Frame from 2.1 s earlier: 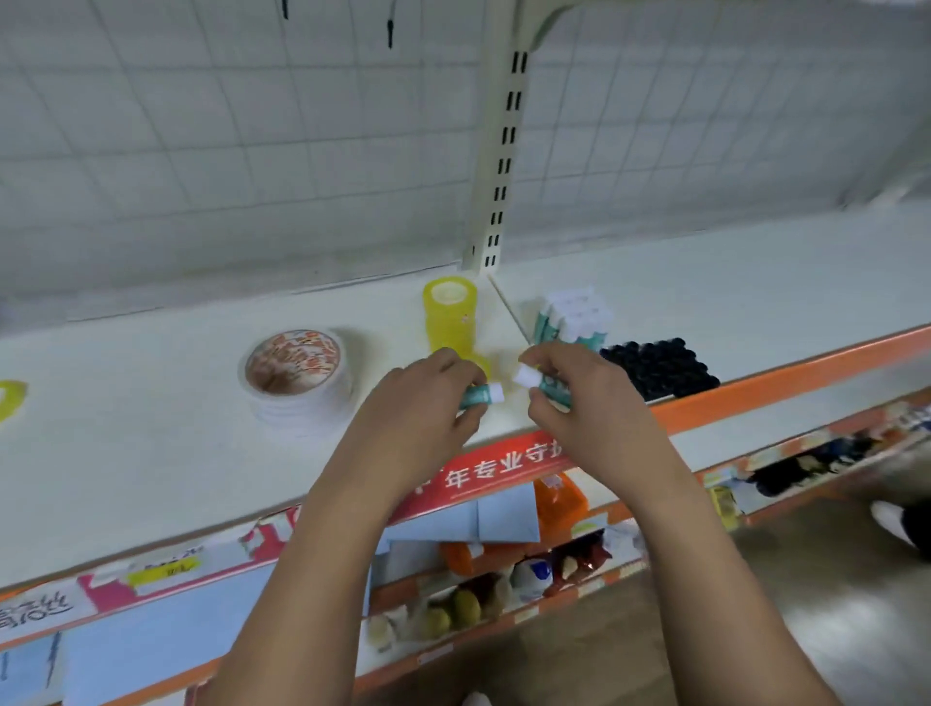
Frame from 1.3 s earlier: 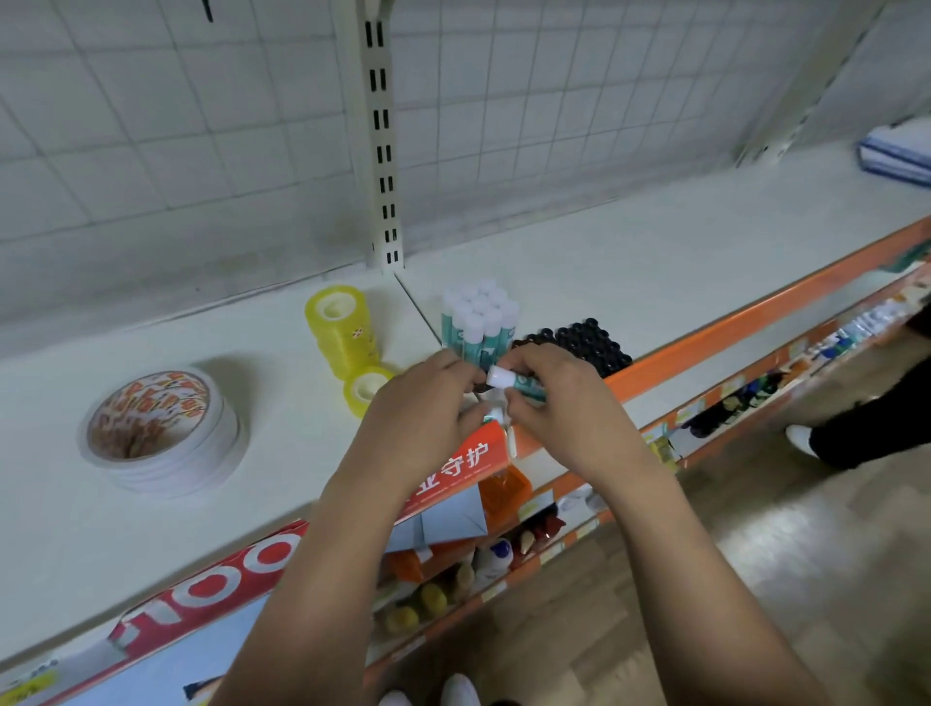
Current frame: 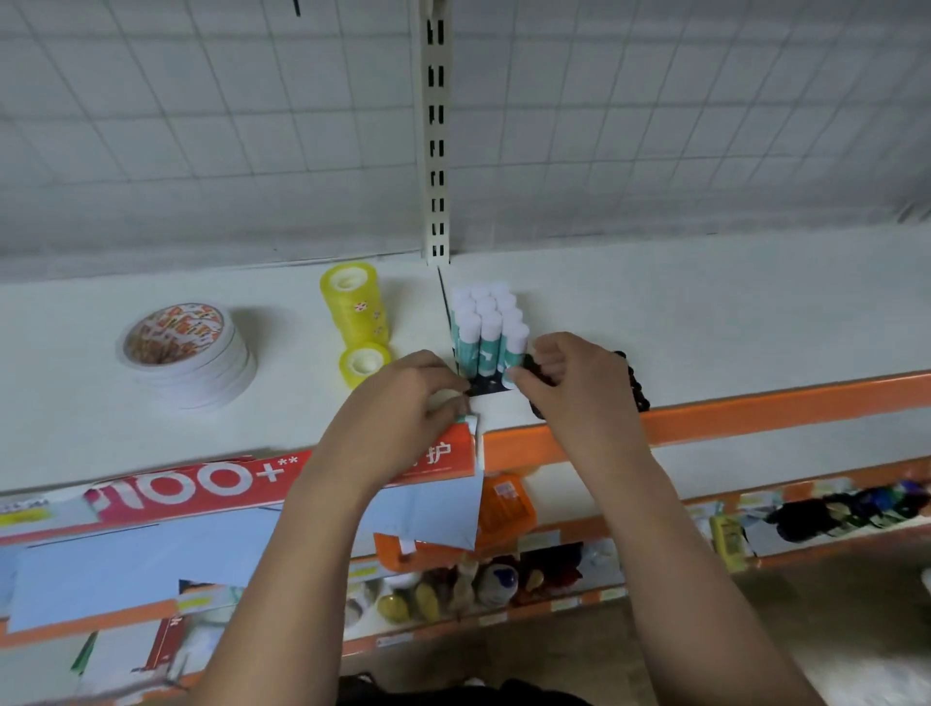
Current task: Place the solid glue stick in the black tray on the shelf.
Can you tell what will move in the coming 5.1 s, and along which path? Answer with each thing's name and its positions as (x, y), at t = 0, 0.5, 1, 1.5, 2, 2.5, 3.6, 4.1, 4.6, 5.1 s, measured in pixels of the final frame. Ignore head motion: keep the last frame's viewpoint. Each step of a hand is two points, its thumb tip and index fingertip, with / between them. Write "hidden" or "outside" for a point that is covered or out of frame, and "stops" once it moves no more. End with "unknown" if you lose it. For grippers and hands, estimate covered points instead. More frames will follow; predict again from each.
green and white glue stick: hidden (449, 402) (456, 379) (489, 355) (495, 364) hidden hidden hidden hidden hidden
left hand: (456, 398)/(470, 383) (431, 399)/(435, 385) (440, 371)/(426, 340) (486, 345)/(491, 324) (495, 347)/(492, 335) (425, 347)/(434, 326) outside outside outside outside
right hand: (516, 365)/(533, 347) (470, 409)/(459, 379) (482, 397)/(477, 371) (516, 360)/(526, 341) (516, 357)/(519, 344) (473, 344)/(471, 323) outside outside outside outside

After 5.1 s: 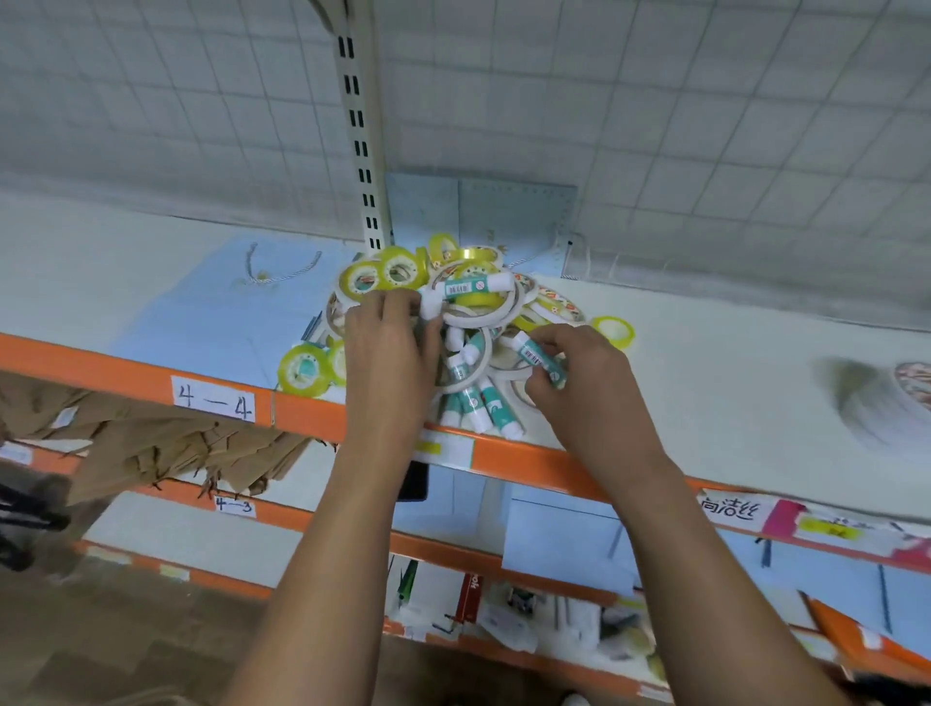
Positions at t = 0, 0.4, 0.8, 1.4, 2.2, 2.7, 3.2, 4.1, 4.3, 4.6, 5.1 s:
green and white glue stick: (537, 357) (684, 394) outside outside outside outside outside outside outside outside outside
green and white glue stick: (429, 309) (612, 350) (913, 465) outside outside outside outside outside outside outside hidden
left hand: (430, 316)/(415, 303) (612, 363)/(616, 335) (896, 468)/(899, 449) outside outside outside outside outside outside outside outside
right hand: (539, 374)/(529, 334) (677, 410)/(675, 376) outside outside outside outside outside outside outside outside outside

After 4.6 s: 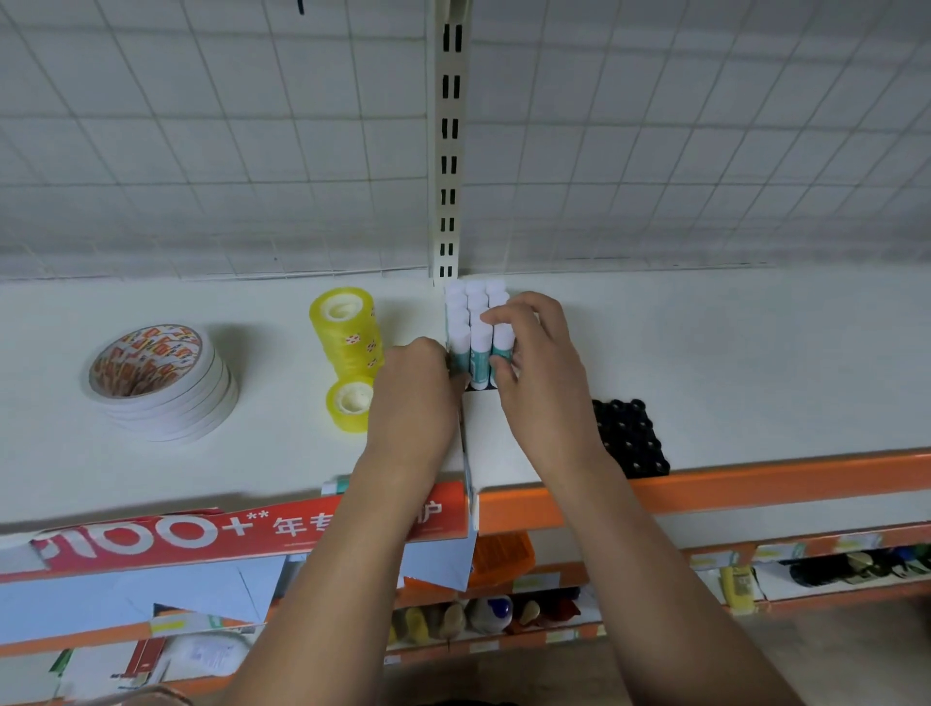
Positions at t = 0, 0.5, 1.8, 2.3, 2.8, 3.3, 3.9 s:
green and white glue stick: (503, 345) (498, 319) stops
green and white glue stick: (482, 354) (478, 326) stops
green and white glue stick: (460, 351) (458, 327) stops
green and white glue stick: (337, 485) hidden (419, 401) (581, 349) (497, 340) (497, 340) (512, 353)
black tray filled with glue sticks: (480, 380) (476, 352) stops
black plastic tray: (553, 438) (553, 438) hidden (576, 438) (486, 401) (491, 404) (493, 405)
left hand: (463, 373)/(441, 388) (460, 348)/(432, 370) (448, 419)/(451, 397) (580, 446)/(559, 394) (481, 410)/(482, 384) (487, 407)/(488, 391) (487, 401)/(493, 379)
right hand: (508, 364)/(486, 323) (495, 338)/(485, 289) (456, 410)/(472, 385) (595, 350)/(605, 320) (509, 341)/(510, 311) (508, 348)/(503, 318) (509, 359)/(505, 326)

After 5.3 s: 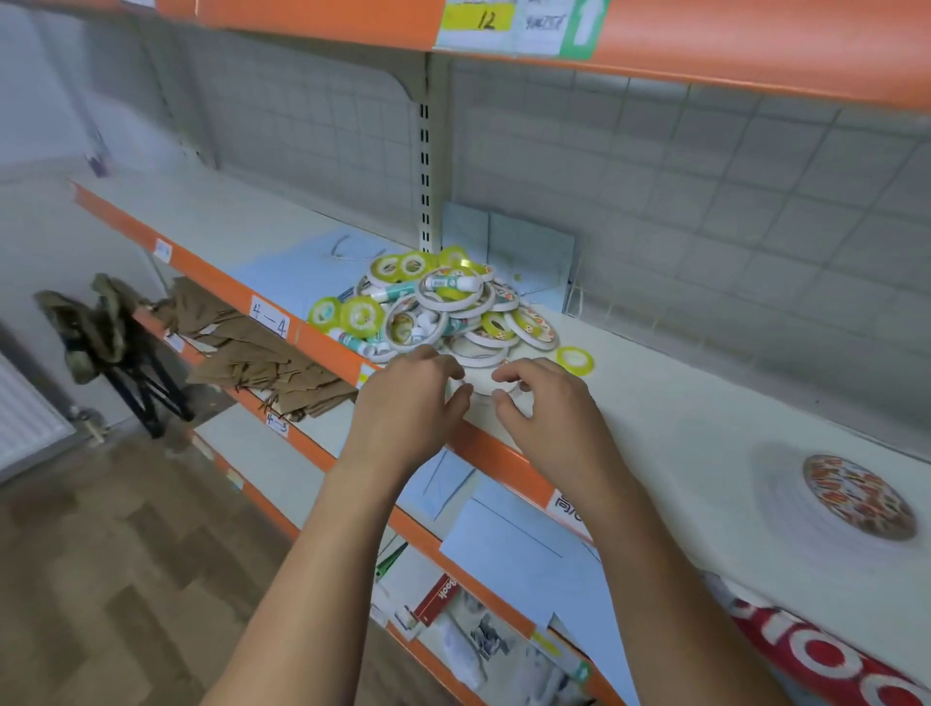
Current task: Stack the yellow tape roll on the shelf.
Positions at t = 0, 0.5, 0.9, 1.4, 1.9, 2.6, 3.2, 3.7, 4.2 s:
green and white glue stick: (454, 282) (454, 282) (452, 279) (467, 288) (506, 272) (694, 417) outside outside outside
white tape roll: (449, 290) (449, 290) (442, 285) (448, 289) (459, 277) (608, 364) (875, 485) (885, 505) (866, 495)
left hand: (469, 379)/(461, 368) (424, 317)/(420, 309) (447, 307)/(434, 260) (455, 310)/(445, 252) (470, 299)/(460, 238) (621, 399)/(626, 341) (921, 543)/(885, 458) (930, 575)/(901, 466) outside
right hand: (498, 391)/(493, 375) (455, 325)/(451, 315) (464, 293)/(462, 277) (468, 282)/(472, 270) (503, 287)/(514, 265) (691, 441)/(703, 406) outside outside outside

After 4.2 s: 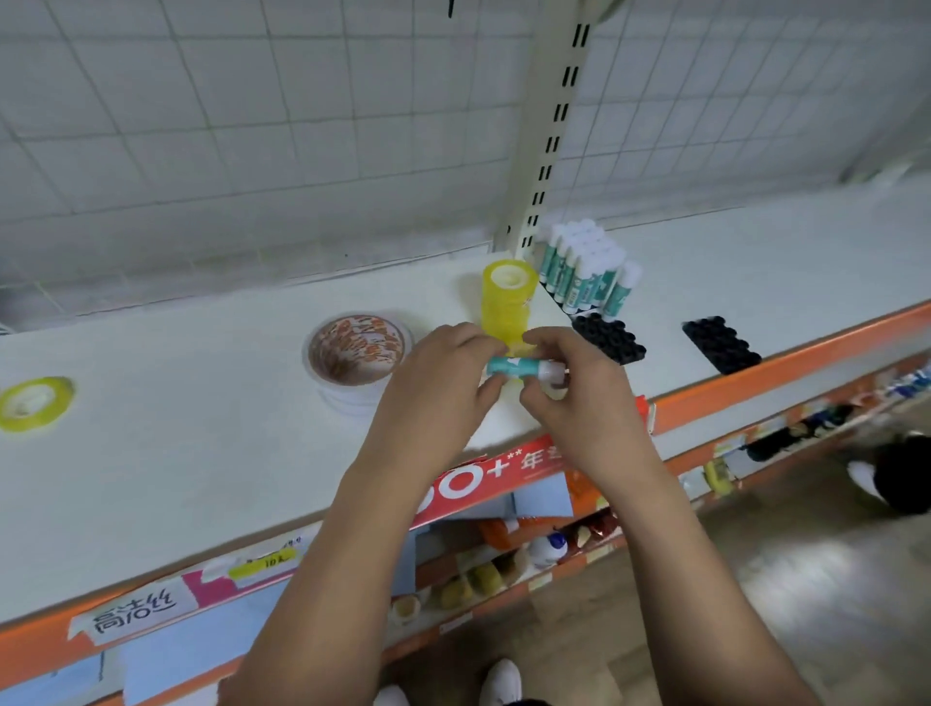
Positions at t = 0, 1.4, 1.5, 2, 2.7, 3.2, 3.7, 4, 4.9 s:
green and white glue stick: (525, 368) (607, 295) (606, 294) (607, 291) (599, 290) stops
left hand: (503, 368)/(506, 340) (607, 310)/(599, 309) (604, 310)/(596, 310) (606, 307)/(598, 312) (579, 292)/(573, 288) (359, 337)/(361, 325) (358, 388)/(323, 327) (361, 383)/(331, 317) (306, 421)/(261, 376)
right hand: (529, 382)/(523, 337) (625, 345)/(607, 337) (624, 346)/(606, 338) (611, 355)/(598, 343) (593, 334)/(574, 324) (414, 356)/(404, 339) (369, 405)/(388, 331) (366, 397)/(382, 325) (337, 381)/(320, 331)

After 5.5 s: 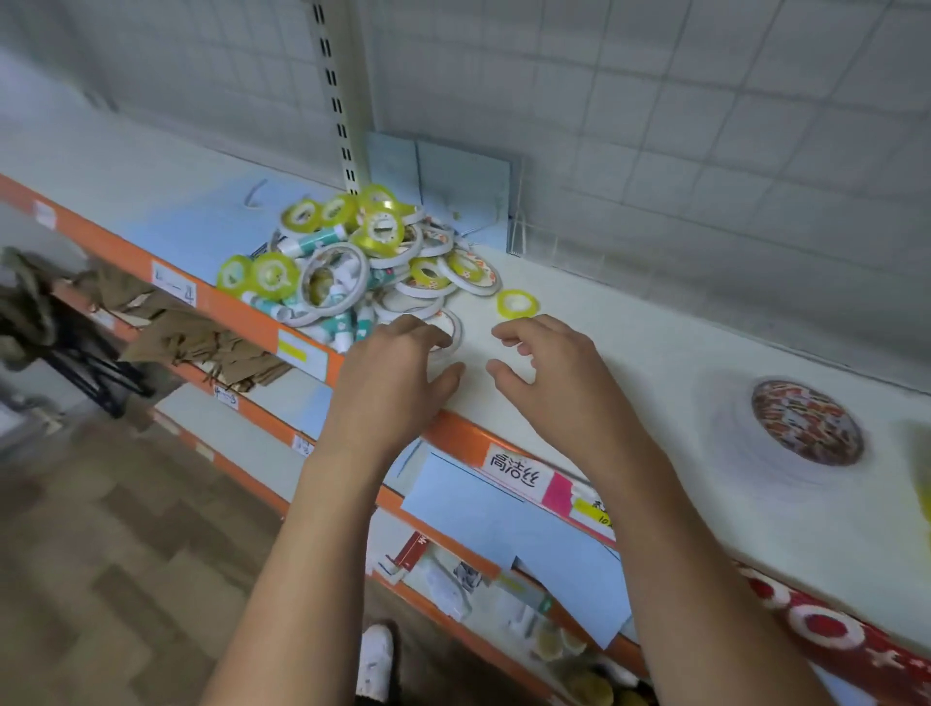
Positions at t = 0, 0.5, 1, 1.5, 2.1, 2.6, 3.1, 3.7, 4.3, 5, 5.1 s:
yellow tape roll: (377, 201) (377, 201) (372, 194) (384, 202) (407, 221) (579, 318) (928, 455) outside outside stops
yellow tape roll: (381, 231) (381, 231) (383, 226) (402, 220) (456, 264) (658, 366) outside outside outside stops
left hand: (460, 359)/(447, 334) (351, 239)/(352, 226) (354, 216)/(366, 202) (377, 230)/(394, 198) (420, 250)/(400, 229) (596, 345)/(623, 303) outside outside outside outside outside
right hand: (492, 361)/(494, 330) (394, 248)/(394, 229) (369, 237)/(379, 236) (396, 237)/(403, 235) (438, 283)/(448, 266) (626, 382)/(648, 327) outside outside outside outside outside

